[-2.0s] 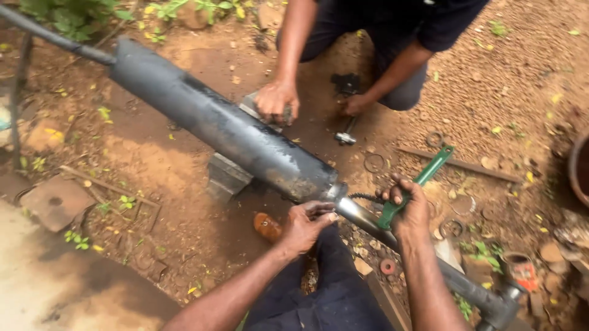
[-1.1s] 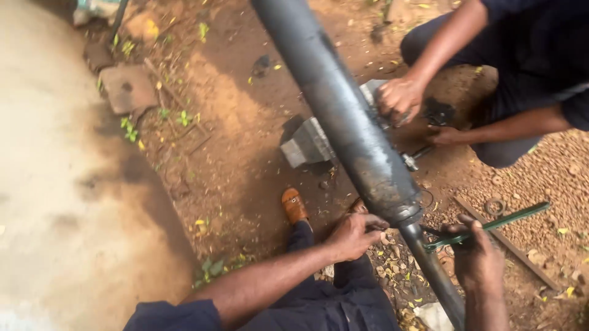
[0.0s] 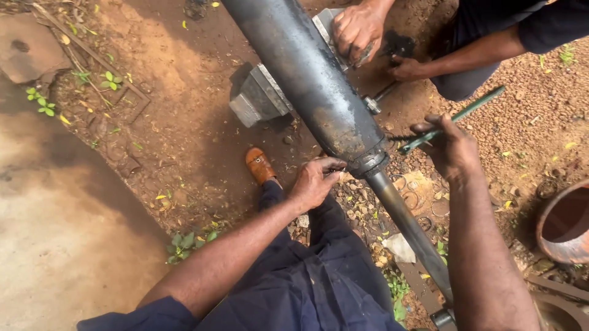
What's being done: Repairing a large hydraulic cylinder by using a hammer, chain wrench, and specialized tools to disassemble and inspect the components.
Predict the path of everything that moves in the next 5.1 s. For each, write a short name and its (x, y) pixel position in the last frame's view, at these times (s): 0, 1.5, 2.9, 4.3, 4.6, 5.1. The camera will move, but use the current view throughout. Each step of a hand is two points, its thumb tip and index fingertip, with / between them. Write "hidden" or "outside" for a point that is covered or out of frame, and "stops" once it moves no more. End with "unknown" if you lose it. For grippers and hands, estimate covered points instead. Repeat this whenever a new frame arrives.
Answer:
green-handled chain wrench: (444, 124) (415, 121) (412, 121) (408, 127) (407, 131) (405, 131)
left hand: (339, 174)/(343, 164) (365, 168)/(367, 160) (371, 163)/(363, 154) (370, 168)/(370, 153) (374, 168)/(375, 155) (371, 170)/(376, 158)
right hand: (448, 115)/(427, 118) (413, 115)/(400, 119) (401, 121)/(388, 133) (380, 160)/(399, 124) (378, 162)/(396, 132) (377, 164)/(398, 131)

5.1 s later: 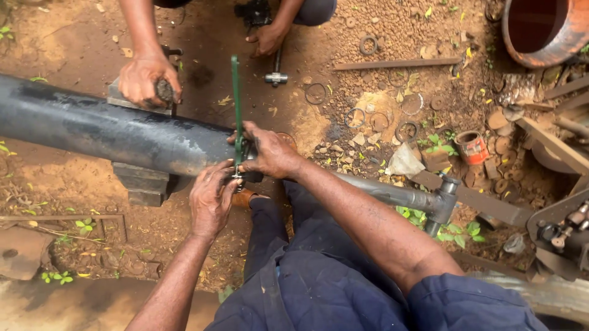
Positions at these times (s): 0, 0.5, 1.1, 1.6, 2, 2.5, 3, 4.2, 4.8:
green-handled chain wrench: (238, 129) (237, 130) (238, 126) (239, 127) (236, 127) (239, 119) (241, 113) (223, 121) (237, 125)
right hand: (240, 172)/(233, 133) (244, 164)/(234, 125) (275, 128)/(274, 111) (469, 87)/(456, 91) (447, 76)/(436, 80) (350, 128)/(351, 120) (386, 103)/(389, 94) (210, 106)/(227, 87) (226, 116)/(232, 113)

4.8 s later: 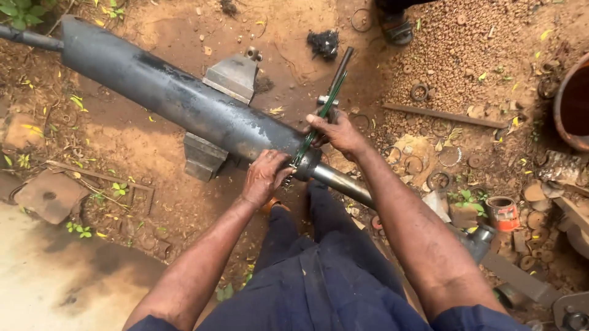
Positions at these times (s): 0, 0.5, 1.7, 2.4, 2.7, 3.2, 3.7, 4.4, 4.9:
left hand: (291, 171)/(288, 158) (292, 168)/(285, 165) (294, 168)/(292, 153) (293, 170)/(296, 153) (294, 171)/(294, 157) (295, 169)/(291, 160) (295, 172)/(303, 143) (292, 174)/(308, 151) (292, 168)/(292, 138)
right hand: (310, 118)/(312, 118) (309, 116)/(313, 117) (310, 137)/(309, 119) (310, 139)/(310, 122) (310, 139)/(310, 120) (310, 139)/(310, 121) (311, 141)/(311, 123) (311, 141)/(312, 123) (309, 134)/(310, 120)

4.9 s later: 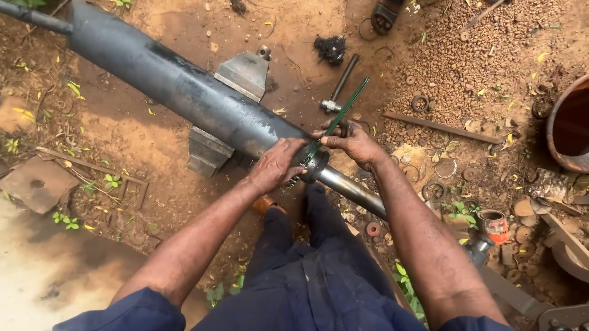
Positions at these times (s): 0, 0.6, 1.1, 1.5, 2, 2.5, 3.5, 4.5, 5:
left hand: (304, 172)/(307, 142) (302, 166)/(293, 157) (303, 167)/(298, 160) (300, 169)/(298, 160) (301, 168)/(301, 154) (301, 167)/(300, 157) (301, 167)/(299, 157) (300, 167)/(299, 157) (299, 169)/(296, 149)
right hand: (324, 140)/(324, 125) (322, 141)/(323, 124) (323, 139)/(324, 125) (321, 139)/(321, 129) (320, 138)/(317, 125) (325, 138)/(318, 125) (339, 130)/(323, 127) (336, 128)/(319, 131) (337, 143)/(326, 133)

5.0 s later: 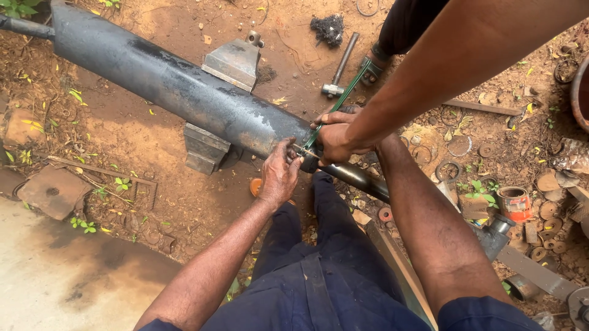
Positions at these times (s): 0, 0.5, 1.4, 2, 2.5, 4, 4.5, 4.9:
green-handled chain wrench: (329, 116) (330, 112) (327, 118) (325, 112) (321, 115) (318, 112) stops
left hand: (298, 160)/(293, 139) (300, 160)/(293, 134) (299, 162)/(295, 138) (322, 148)/(306, 139) (321, 137)/(311, 136) (313, 138)/(303, 135) (318, 128)/(303, 124) (319, 128)/(307, 126)
right hand: (336, 130)/(324, 120) (328, 145)/(323, 127) (314, 131)/(323, 128) (316, 128)/(315, 123) (336, 118)/(327, 105) (323, 130)/(320, 119) (326, 136)/(317, 128) (319, 139)/(313, 137)

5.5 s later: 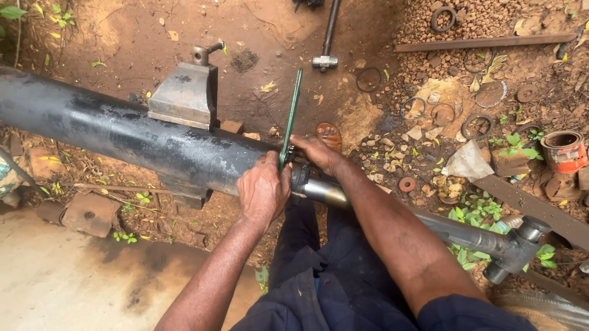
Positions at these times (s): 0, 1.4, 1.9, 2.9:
right hand: (291, 139)/(289, 142) (303, 224)/(307, 211) (285, 193)/(274, 188) (317, 138)/(322, 110)

